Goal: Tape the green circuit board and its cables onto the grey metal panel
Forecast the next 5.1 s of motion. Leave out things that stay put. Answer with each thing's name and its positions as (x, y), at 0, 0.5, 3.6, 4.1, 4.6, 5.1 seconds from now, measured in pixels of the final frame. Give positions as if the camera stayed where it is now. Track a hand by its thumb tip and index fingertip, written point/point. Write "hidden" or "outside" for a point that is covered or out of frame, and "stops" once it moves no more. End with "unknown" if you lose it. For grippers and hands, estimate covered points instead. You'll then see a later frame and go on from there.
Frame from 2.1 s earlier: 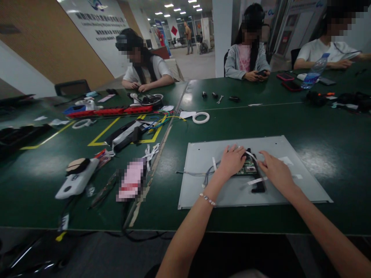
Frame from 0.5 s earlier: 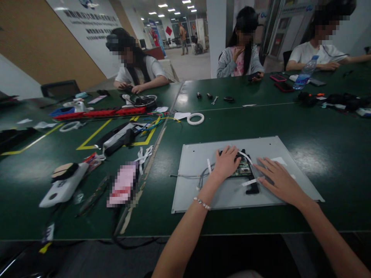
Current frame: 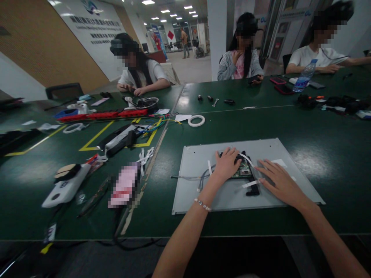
green circuit board with black bracket and cables: (239, 168) (239, 168) hidden (246, 155) (234, 161) (234, 161)
left hand: (240, 160)/(240, 152) (232, 152)/(231, 147) (238, 165)/(235, 153) (211, 142)/(213, 140) (228, 154)/(230, 151) (229, 154)/(229, 153)
right hand: (260, 181)/(255, 169) (271, 207)/(264, 174) unknown

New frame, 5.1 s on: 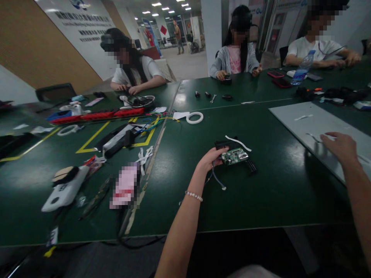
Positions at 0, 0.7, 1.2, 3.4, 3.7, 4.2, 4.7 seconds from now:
white tape strip: (315, 137) (323, 144) (208, 153) (208, 165) stops
white tape strip: (303, 117) (303, 117) (303, 117) (208, 156) (210, 156) (214, 160) (212, 159)
right hand: (318, 137)/(321, 137) (326, 141)/(329, 142) (214, 155)/(215, 160) (212, 157)/(209, 139) (212, 157)/(213, 138) (225, 165)/(217, 155) (219, 167)/(210, 157)

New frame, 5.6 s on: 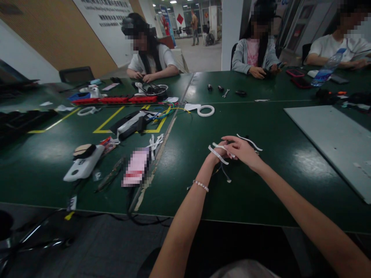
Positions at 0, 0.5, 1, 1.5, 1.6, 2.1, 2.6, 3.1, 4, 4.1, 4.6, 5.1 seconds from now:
grey metal panel: (338, 144) (338, 144) (342, 144) (343, 145) (338, 145) (307, 150) (266, 150) (255, 154) (254, 154) (253, 154) (249, 158) (250, 160)
white tape strip: (218, 155) (217, 154) (216, 154) (216, 152) (215, 152) (212, 151) (211, 150) (217, 152) (214, 158) stops
white tape strip: (219, 147) (221, 149) (220, 149) (219, 147) (218, 146) (216, 145) (214, 145) (221, 147) (220, 153) (222, 153) stops
left hand: (237, 145)/(237, 147) (238, 144)/(238, 145) (238, 144)/(238, 143) (237, 142)/(239, 141) (237, 142)/(239, 140) (236, 138)/(238, 136) (235, 138)/(236, 136) (238, 141)/(237, 138) (235, 159)/(239, 136) (237, 160)/(241, 136) stops
right hand: (226, 147)/(223, 140) (226, 153)/(229, 135) (322, 138)/(336, 135) (319, 149)/(328, 146) (316, 151)/(325, 146) (299, 170)/(300, 153) (275, 179)/(266, 158) (279, 174)/(267, 168) (275, 165)/(273, 149) (274, 166)/(272, 149) (270, 168)/(270, 152) (262, 142)/(251, 137)

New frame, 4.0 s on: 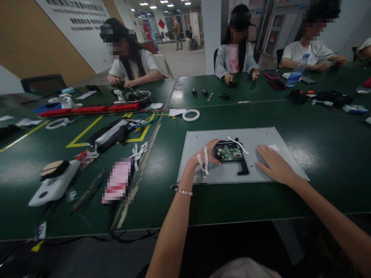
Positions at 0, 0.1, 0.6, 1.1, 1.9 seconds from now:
right hand: (258, 165)/(256, 149) (258, 165)/(255, 149) (254, 168)/(253, 152) (245, 143)/(235, 139) (237, 145)/(233, 139)

